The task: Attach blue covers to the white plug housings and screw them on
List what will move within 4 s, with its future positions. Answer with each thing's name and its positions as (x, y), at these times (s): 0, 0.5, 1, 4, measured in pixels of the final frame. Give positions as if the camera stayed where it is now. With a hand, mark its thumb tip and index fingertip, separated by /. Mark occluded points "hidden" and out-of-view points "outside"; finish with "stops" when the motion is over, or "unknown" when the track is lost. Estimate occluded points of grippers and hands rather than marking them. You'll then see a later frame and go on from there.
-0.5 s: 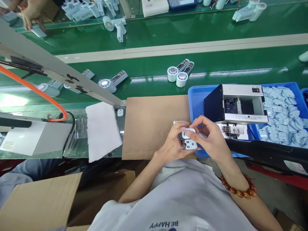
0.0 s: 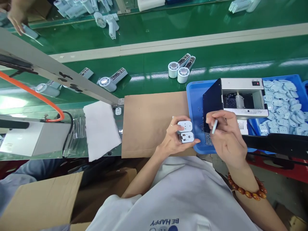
pair of white plug housings: (186, 132) (191, 133) (192, 132) (197, 134)
light blue cover: (185, 126) (192, 127) (193, 126) (207, 131)
light blue cover: (215, 126) (204, 133) (194, 139) (210, 146)
left hand: (200, 144)/(184, 130) (204, 144)/(192, 131) (199, 159)/(191, 130) (217, 161)/(207, 135)

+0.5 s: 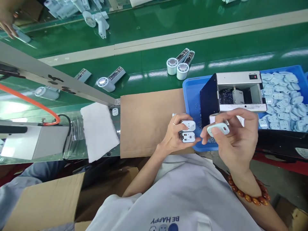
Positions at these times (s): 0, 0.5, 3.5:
pair of white plug housings: (187, 132) (188, 131) (195, 131)
light blue cover: (188, 125) (189, 125) (204, 128)
light blue cover: (200, 131) (189, 137) (208, 143)
left hand: (201, 141)/(188, 129) (196, 158)/(187, 128) (215, 159)/(204, 133)

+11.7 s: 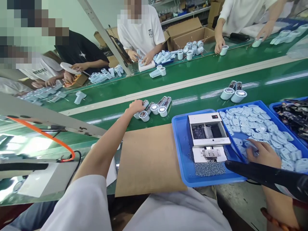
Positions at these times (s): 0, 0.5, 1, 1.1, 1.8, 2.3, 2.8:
pair of white plug housings: (142, 112) (147, 112) (139, 118) (147, 139) (173, 170) (175, 163) (171, 162)
light blue cover: hidden hidden (200, 189) (194, 179) (168, 163) (168, 156) (170, 155)
light blue cover: hidden hidden (208, 189) (202, 181) (179, 161) (180, 158) hidden
left hand: (147, 107)/(143, 104) (154, 111)/(148, 106) (153, 118)/(137, 104) (156, 149)/(145, 128) (183, 176)/(165, 157) (184, 171)/(171, 160) (182, 178)/(166, 161)

